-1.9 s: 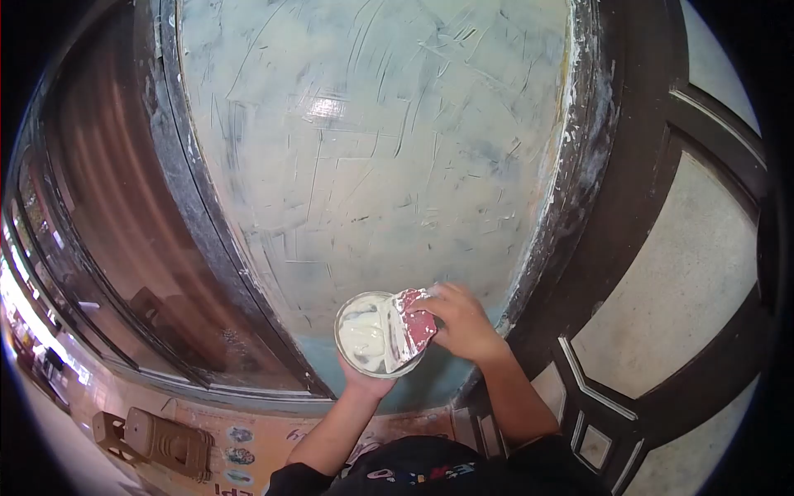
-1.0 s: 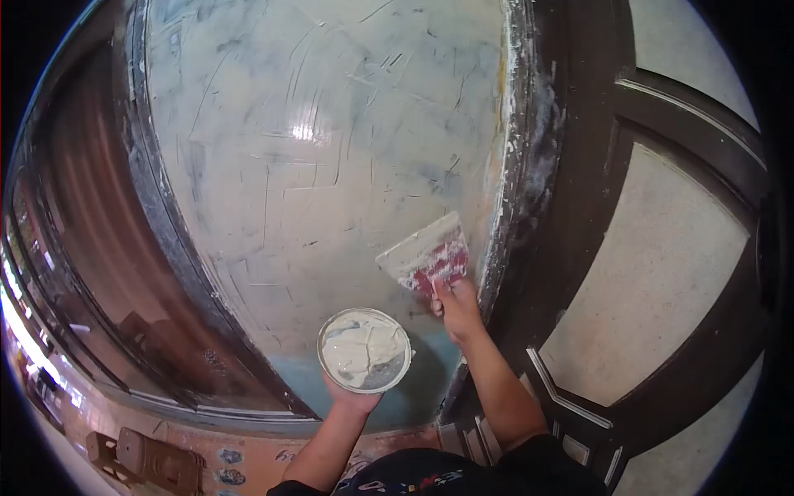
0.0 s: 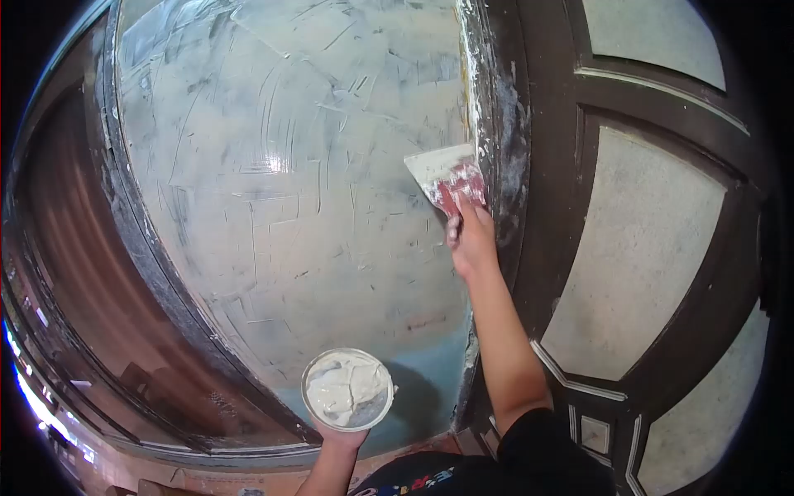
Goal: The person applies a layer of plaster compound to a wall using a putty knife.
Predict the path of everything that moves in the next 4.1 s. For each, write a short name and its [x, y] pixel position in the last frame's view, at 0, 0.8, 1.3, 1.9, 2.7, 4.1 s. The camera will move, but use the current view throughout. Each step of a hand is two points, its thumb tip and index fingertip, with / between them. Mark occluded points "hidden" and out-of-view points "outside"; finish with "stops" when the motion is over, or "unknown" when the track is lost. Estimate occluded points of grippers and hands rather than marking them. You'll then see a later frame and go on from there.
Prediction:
round tub of plaster: [347, 389] [367, 383] [377, 369] [361, 359] [352, 384] [346, 392]
red putty knife: [449, 179] [373, 331] [383, 334] [420, 317] [439, 205] [440, 243]
left hand: [308, 381]/[339, 356] [330, 370]/[361, 350] [341, 360]/[368, 338] [327, 362]/[347, 334] [315, 383]/[343, 355] [312, 381]/[345, 365]
right hand: [457, 180]/[453, 195] [397, 317]/[400, 317] [395, 327]/[386, 313] [439, 323]/[435, 321] [461, 220]/[448, 228] [459, 248]/[455, 267]

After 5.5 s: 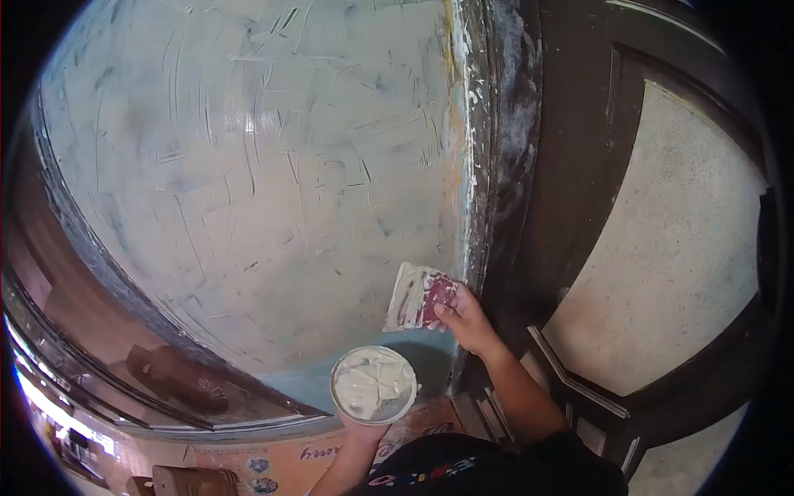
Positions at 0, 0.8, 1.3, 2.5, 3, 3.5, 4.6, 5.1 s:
round tub of plaster: [373, 386] [372, 392] [341, 394] [251, 390] [270, 395] [293, 405] [293, 391] [277, 386]
red putty knife: [421, 299] [438, 272] [422, 297] [276, 352] [289, 286] [320, 273] [296, 366] [171, 182]
left hand: [339, 378]/[367, 356] [338, 384]/[366, 364] [306, 385]/[336, 364] [224, 386]/[240, 362] [242, 387]/[262, 367] [262, 396]/[288, 377] [264, 379]/[283, 356] [245, 381]/[265, 355]
right hand: [434, 307]/[436, 283] [448, 280]/[441, 289] [433, 313]/[428, 313] [282, 346]/[292, 343] [307, 284]/[320, 279] [344, 268]/[356, 262] [294, 364]/[297, 348] [170, 159]/[184, 137]

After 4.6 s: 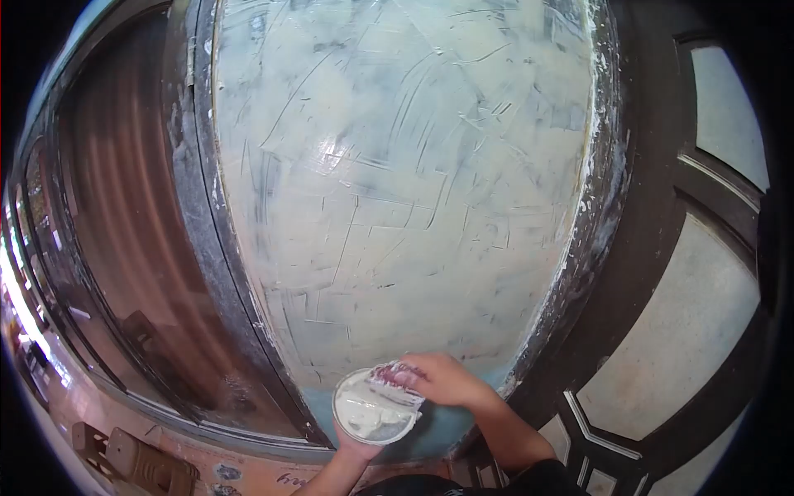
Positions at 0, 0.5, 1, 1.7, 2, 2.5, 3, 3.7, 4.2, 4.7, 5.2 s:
round tub of plaster: [373, 408] [363, 400] [358, 401] hidden hidden hidden hidden [351, 405] [367, 405] [340, 417] [331, 416]
red putty knife: [397, 383] [391, 186] [414, 122] outside [389, 70] [401, 56] [444, 148] [548, 120] [421, 206] [418, 43] [372, 86]
left hand: [343, 392]/[375, 374] [328, 389]/[360, 369] [321, 392]/[351, 371] unknown
right hand: [400, 380]/[400, 368] [411, 168]/[417, 156] [426, 84]/[438, 73] outside [410, 26]/[427, 18] [427, 34]/[442, 22] [475, 110]/[490, 100] [556, 109]/[568, 106] [427, 188]/[443, 170] [424, 28]/[442, 19] [389, 76]/[403, 61]

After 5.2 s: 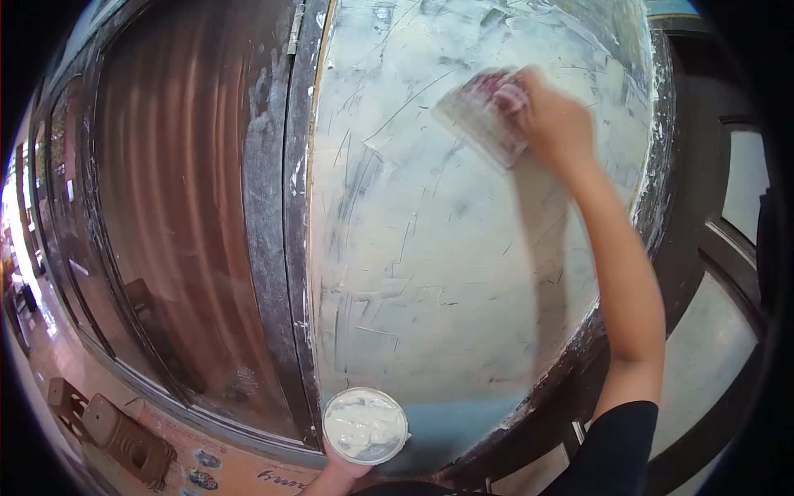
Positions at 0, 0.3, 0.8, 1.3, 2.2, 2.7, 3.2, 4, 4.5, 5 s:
round tub of plaster: [365, 425] [356, 421] [354, 403] [304, 380] [290, 398] [298, 408] [306, 414] [346, 431] [334, 425] [334, 375]
red putty knife: [486, 114] [458, 199] [348, 383] [376, 362] [366, 298] [340, 321] [365, 326] [371, 409] [374, 394] [385, 285]
left hand: [331, 411]/[366, 398] [325, 406]/[360, 393] [323, 386]/[354, 369] [268, 374]/[296, 351] [257, 389]/[287, 370] [263, 399]/[294, 382] [274, 403]/[303, 388] [319, 416]/[349, 401] [298, 423]/[324, 399] [289, 370]/[324, 342]
right hand: [505, 109]/[519, 100] [480, 185]/[492, 172] [361, 380]/[370, 364] [392, 365]/[395, 362] [385, 303]/[394, 306] [360, 330]/[375, 335] [374, 336]/[389, 340] [383, 401]/[384, 398] [394, 399]/[397, 393] [409, 293]/[416, 289]

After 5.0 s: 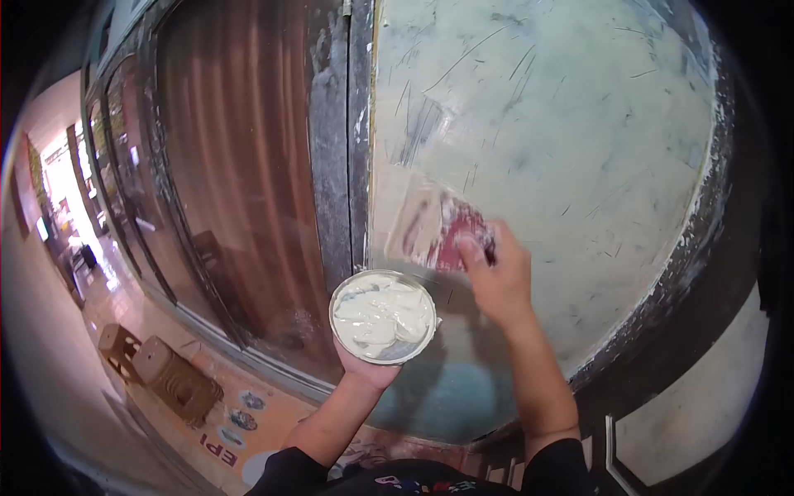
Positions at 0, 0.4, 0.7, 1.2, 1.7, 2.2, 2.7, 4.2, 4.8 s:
round tub of plaster: [382, 317] [338, 303] [334, 302] [333, 308] [363, 321] [370, 304] [350, 310] [350, 313] [340, 321]
red putty knife: [439, 229] [487, 148] [469, 162] [486, 155] [381, 285] [416, 242] outside outside outside
left hand: [340, 308]/[377, 284] [304, 284]/[348, 268] [304, 279]/[347, 267] [305, 284]/[348, 277] [340, 290]/[379, 278] [333, 283]/[378, 267] [311, 290]/[353, 272] [313, 296]/[356, 278] [303, 304]/[342, 286]
right hand: [461, 239]/[470, 237] [501, 146]/[513, 162] [487, 161]/[504, 167] [497, 148]/[512, 163] [382, 272]/[397, 267] [440, 236]/[450, 233] outside outside outside

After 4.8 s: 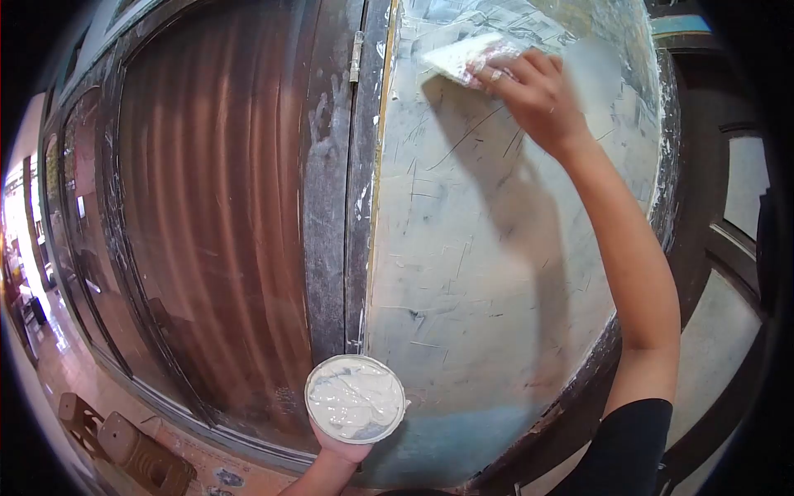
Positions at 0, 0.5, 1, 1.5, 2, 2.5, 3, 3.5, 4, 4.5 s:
round tub of plaster: [355, 399] [361, 398] [370, 395] [392, 404] [377, 401] [388, 404] [384, 405] [348, 399] [331, 385] [329, 391]
red putty knife: [473, 61] [460, 81] [394, 321] [393, 391] [441, 381] [438, 398] [468, 336] [450, 6] [487, 7] [473, 4]
left hand: [312, 388]/[350, 364] [321, 385]/[360, 363] [330, 384]/[368, 363] [358, 390]/[389, 370] [337, 392]/[371, 370] [355, 394]/[391, 374] [347, 394]/[381, 375] [311, 387]/[348, 368] [295, 373]/[331, 352] [288, 380]/[326, 358]
right hand: [502, 80]/[477, 67] [480, 110]/[456, 100] [420, 330]/[417, 324] [413, 392]/[404, 379] [466, 377]/[460, 381] [476, 393]/[457, 385] [493, 342]/[494, 324] outside [501, 4]/[498, 4] outside

